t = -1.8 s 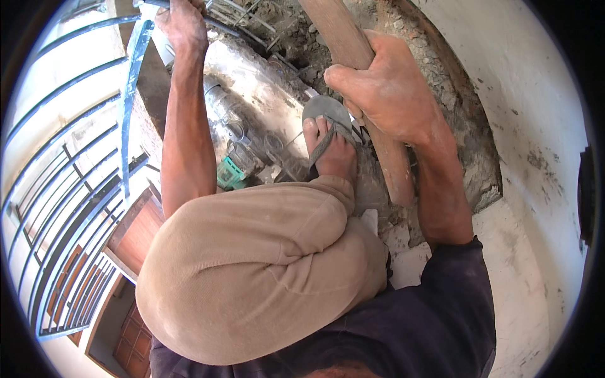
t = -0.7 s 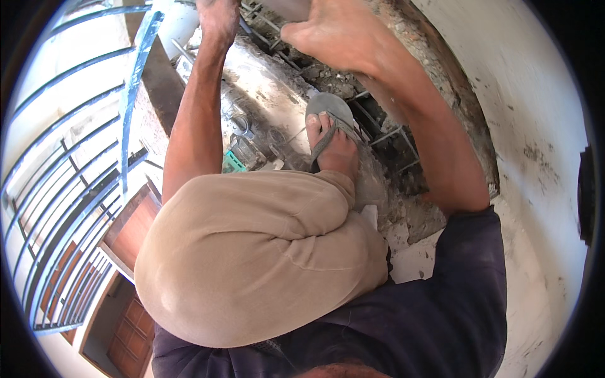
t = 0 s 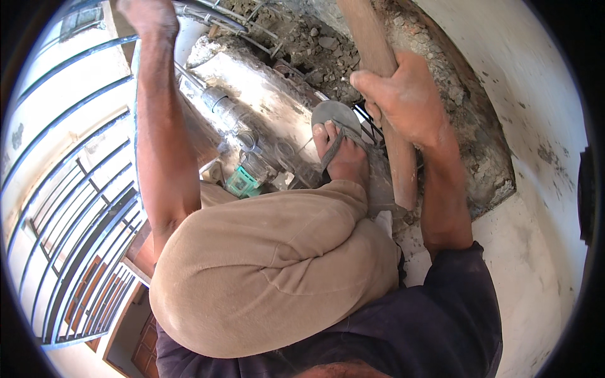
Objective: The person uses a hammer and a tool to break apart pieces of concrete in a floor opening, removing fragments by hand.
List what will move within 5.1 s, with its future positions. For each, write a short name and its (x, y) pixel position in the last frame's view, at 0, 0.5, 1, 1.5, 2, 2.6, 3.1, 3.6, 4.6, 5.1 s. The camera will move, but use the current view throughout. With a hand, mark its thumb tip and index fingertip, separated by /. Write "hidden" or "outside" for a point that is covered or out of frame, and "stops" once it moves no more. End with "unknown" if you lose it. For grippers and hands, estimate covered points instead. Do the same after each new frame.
sledgehammer with wooden handle: (376, 55) (359, 57) (326, 26) (312, 9) (315, 8) (299, 4) outside outside outside (293, 33)
steel chisel: (194, 9) (246, 15) (258, 21) (252, 20) (261, 19) (258, 22) (253, 25) (254, 25) (257, 16) (250, 18)
left hand: outside outside outside outside outside outside outside outside (265, 0)/outside (252, 7)/(248, 3)
right hand: (361, 78)/(370, 83) (346, 84)/(356, 89) (300, 44)/(317, 46) (302, 20)/(317, 21) (292, 3)/(312, 7) (282, 9)/(302, 9) outside outside (254, 1)/(286, 9) (289, 59)/(304, 57)

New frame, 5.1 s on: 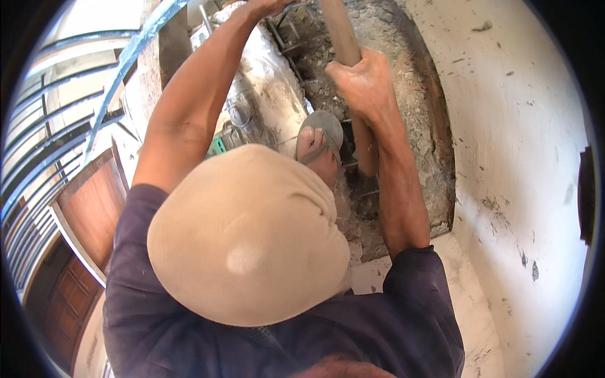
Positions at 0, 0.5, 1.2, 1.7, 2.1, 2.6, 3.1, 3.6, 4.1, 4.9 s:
sledgehammer with wooden handle: (347, 52) (357, 52) (385, 122) (407, 82) (416, 57) (417, 98) (407, 54) (399, 75) (403, 71) (417, 81)
steel chisel: (285, 11) (282, 17) (280, 22) (283, 21) (283, 27) (287, 31) (287, 29) (287, 27) (288, 24) (291, 20)
left hand: (295, 3)/outside (295, 4)/outside outside outside outside outside/(305, 6) outside outside outside outside
right hand: (333, 69)/(340, 73) (341, 62)/(346, 71) (369, 135)/(369, 145) (379, 100)/(385, 108) (380, 57)/(384, 67) (382, 32)/(391, 38) (374, 40)/(378, 51) (366, 83)/(369, 87) (367, 75)/(370, 82) (383, 82)/(386, 84)

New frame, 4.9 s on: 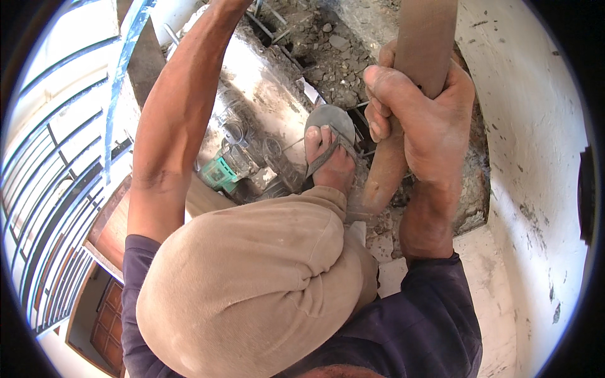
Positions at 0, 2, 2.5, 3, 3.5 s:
sledgehammer with wooden handle: (423, 57) (393, 67) (330, 45) (321, 6) (437, 47)
right hand: (370, 69)/(379, 68) (354, 87)/(364, 91) (320, 63)/(337, 62) (315, 20)/(330, 27) outside

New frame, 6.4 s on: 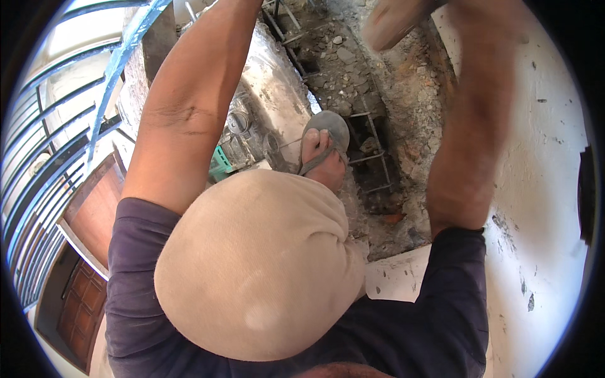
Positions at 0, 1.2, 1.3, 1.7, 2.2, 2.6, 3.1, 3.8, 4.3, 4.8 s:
sledgehammer with wooden handle: (406, 13) (397, 109) (401, 119) (392, 118) (401, 133) (407, 131) (420, 120) (455, 131) (409, 118) (423, 118)
steel chisel: hidden (301, 56) (281, 1) (315, 15) (362, 60) (346, 37) (330, 33) (337, 23) (332, 29) (328, 24)
left hand: outside (329, 40)/(310, 55) outside outside (412, 75)/(402, 68) (373, 43)/(393, 39) (358, 40)/(366, 34) (366, 30)/(369, 23) (361, 36)/(359, 28) (358, 30)/(357, 21)

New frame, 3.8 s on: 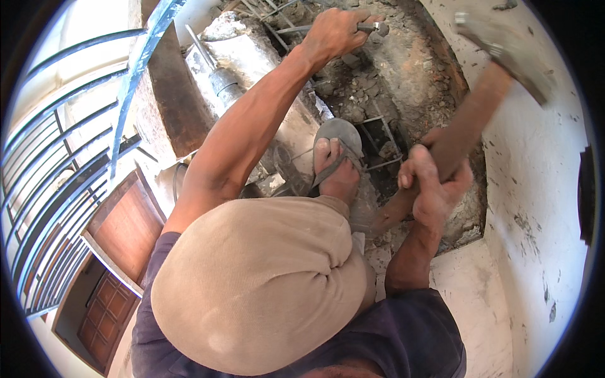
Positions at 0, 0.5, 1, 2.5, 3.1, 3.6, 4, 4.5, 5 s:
sledgehammer with wooden handle: (465, 128) (418, 118) (432, 116) (402, 120) (435, 109) (376, 128) (440, 121) (427, 126) (457, 131)
steel chisel: (336, 27) (332, 33) (328, 30) (329, 35) (327, 37) (321, 41) (332, 19) (327, 17) (323, 21)
left hand: (366, 30)/(367, 22) (362, 38)/(359, 30) (358, 32)/(356, 22) (343, 45)/(352, 30) (341, 47)/(344, 35) (341, 40)/(330, 39) (366, 8)/(357, 5) (362, 13)/(357, 2) (356, 14)/(352, 4)
right hand: (416, 144)/(424, 141) (382, 146)/(388, 144) (397, 138)/(402, 142) (377, 142)/(382, 145) (403, 141)/(408, 141) (370, 154)/(374, 148) (409, 148)/(411, 147) (394, 161)/(399, 158) (407, 160)/(411, 156)

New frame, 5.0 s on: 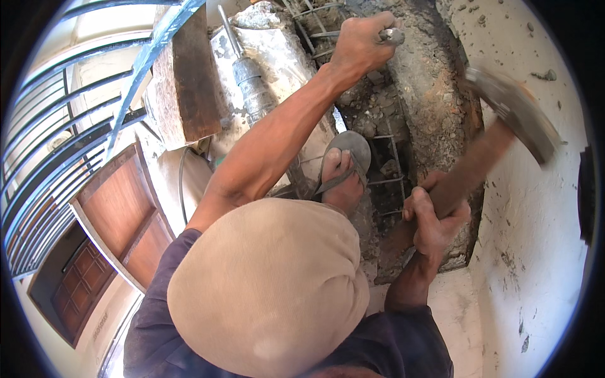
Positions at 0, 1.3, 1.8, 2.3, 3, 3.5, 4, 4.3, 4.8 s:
sledgehammer with wooden handle: (468, 170) (449, 103) (445, 95) (447, 139) (452, 159) (422, 148) (422, 137) (477, 178) (441, 155)
steel chisel: (364, 36) (353, 19) (348, 8) (381, 57) (384, 53) (372, 42) (367, 42) (356, 37) (363, 8)
left hand: (397, 37)/(396, 27) (367, 14)/(370, 9) (374, 10)/(368, 3) (414, 61)/(400, 57) (416, 60)/(419, 51) (404, 45)/(399, 38) (400, 50)/(395, 42) (391, 33)/(378, 33) outside
right hand: (417, 187)/(422, 185) (407, 129)/(409, 132) (402, 108)/(403, 107) (409, 159)/(410, 163) (409, 181)/(411, 182) (390, 169)/(393, 171) (396, 163)/(399, 163) (416, 187)/(421, 183) (394, 180)/(399, 182)

